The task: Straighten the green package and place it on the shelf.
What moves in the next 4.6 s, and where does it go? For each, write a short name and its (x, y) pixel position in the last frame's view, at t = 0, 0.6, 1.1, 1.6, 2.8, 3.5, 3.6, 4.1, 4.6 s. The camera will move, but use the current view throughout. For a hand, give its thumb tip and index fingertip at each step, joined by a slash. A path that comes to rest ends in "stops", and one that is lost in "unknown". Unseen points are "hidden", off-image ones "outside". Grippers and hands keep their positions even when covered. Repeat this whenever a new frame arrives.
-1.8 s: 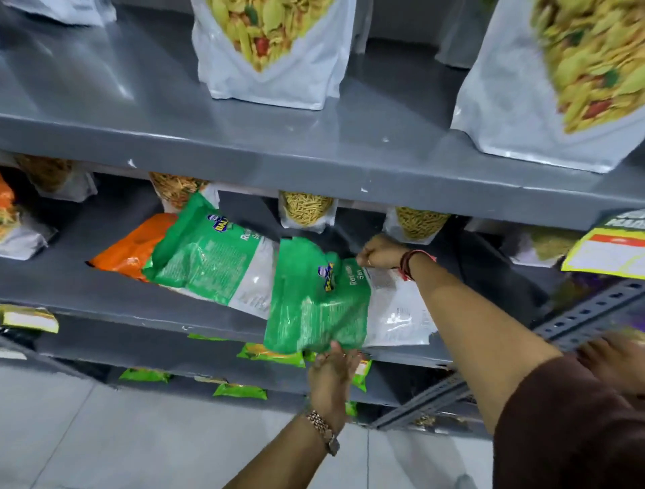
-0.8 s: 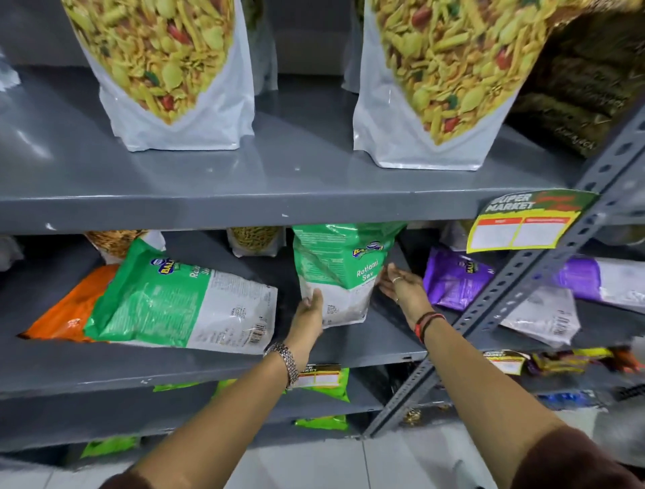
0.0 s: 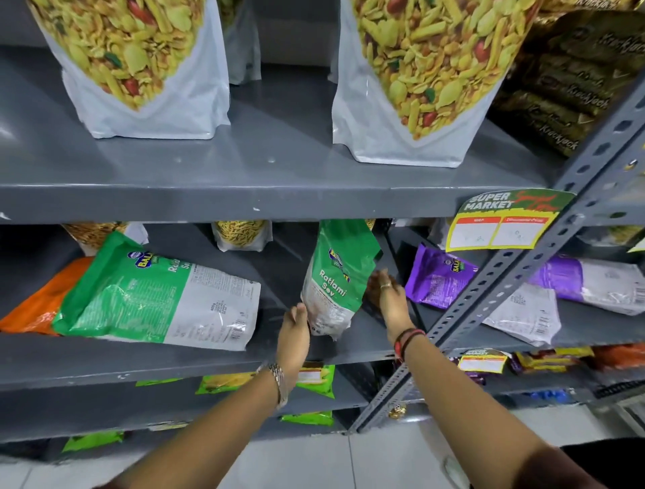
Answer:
green Balaji Ratlami Sev packet: (339, 277) (343, 273) (367, 267) (381, 263) stops
green Balaji Ratlami Sev packet: (161, 300) (161, 300) (161, 300) (161, 300) (233, 266) (235, 271) (238, 271) (237, 273) (243, 265)
left hand: (304, 303)/(302, 307) (318, 292)/(311, 295) (326, 257)/(345, 260) (267, 348)/(274, 343) (189, 269)/(205, 279) (202, 277)/(223, 291) (198, 279)/(216, 291) (212, 316)/(221, 309) (198, 273)/(220, 265)
right hand: (378, 269)/(366, 278) (383, 253)/(355, 260) (407, 276)/(394, 272) (319, 310)/(305, 305) (282, 277)/(272, 275) (229, 325)/(215, 320) (233, 327)/(221, 320) (276, 244)/(268, 255) (286, 279)/(275, 275)

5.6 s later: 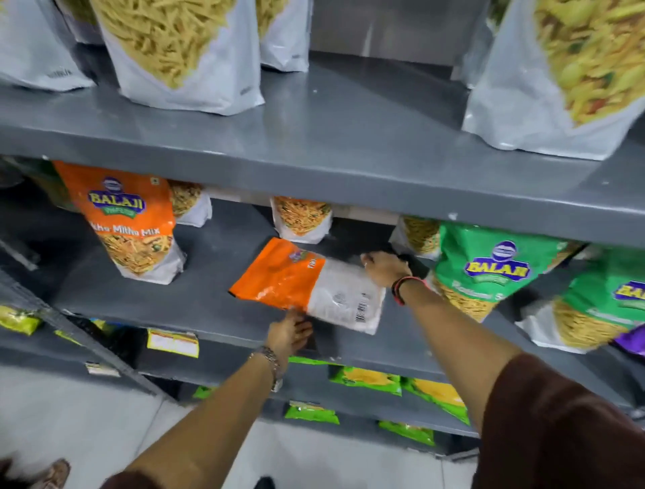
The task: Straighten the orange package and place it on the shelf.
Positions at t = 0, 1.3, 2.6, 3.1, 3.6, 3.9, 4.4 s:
orange Balaji Tikha Mitha Mix packet: (310, 285) (297, 253) (307, 258) (316, 255) (327, 252) stops
left hand: (298, 306)/(312, 317) (268, 248)/(266, 248) (281, 288)/(292, 287) (271, 249)/(295, 254) (192, 279)/(197, 277) (124, 268)/(111, 260) (129, 258)/(126, 231)
right hand: (364, 255)/(368, 260) (350, 269)/(344, 267) (356, 226)/(332, 237) (380, 272)/(354, 268) (302, 299)/(292, 300) (199, 279)/(212, 266) (141, 255)/(169, 237)

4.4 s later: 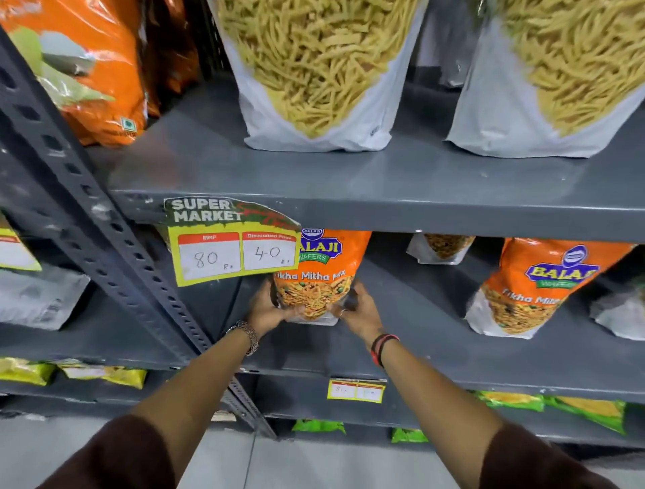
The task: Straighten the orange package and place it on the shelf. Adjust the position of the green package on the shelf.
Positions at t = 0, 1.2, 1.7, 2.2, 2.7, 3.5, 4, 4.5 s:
green Balaji Ratlami Sev packet: (623, 313) (623, 313) (623, 313) (623, 313) (623, 313) outside (638, 283) outside
orange Balaji Tikha Mitha Mix packet: (539, 285) (539, 285) (498, 279) (474, 273) (469, 273) stops
left hand: (306, 309)/(285, 279) (503, 336)/(457, 297) (477, 321)/(447, 296) (451, 317)/(425, 298) (502, 347)/(493, 340) outside/(618, 306) (621, 324)/(579, 303) (600, 337)/(596, 340)
right hand: (326, 305)/(340, 281) (554, 332)/(564, 309) (507, 321)/(515, 291) (489, 314)/(498, 291) outside outside outside outside

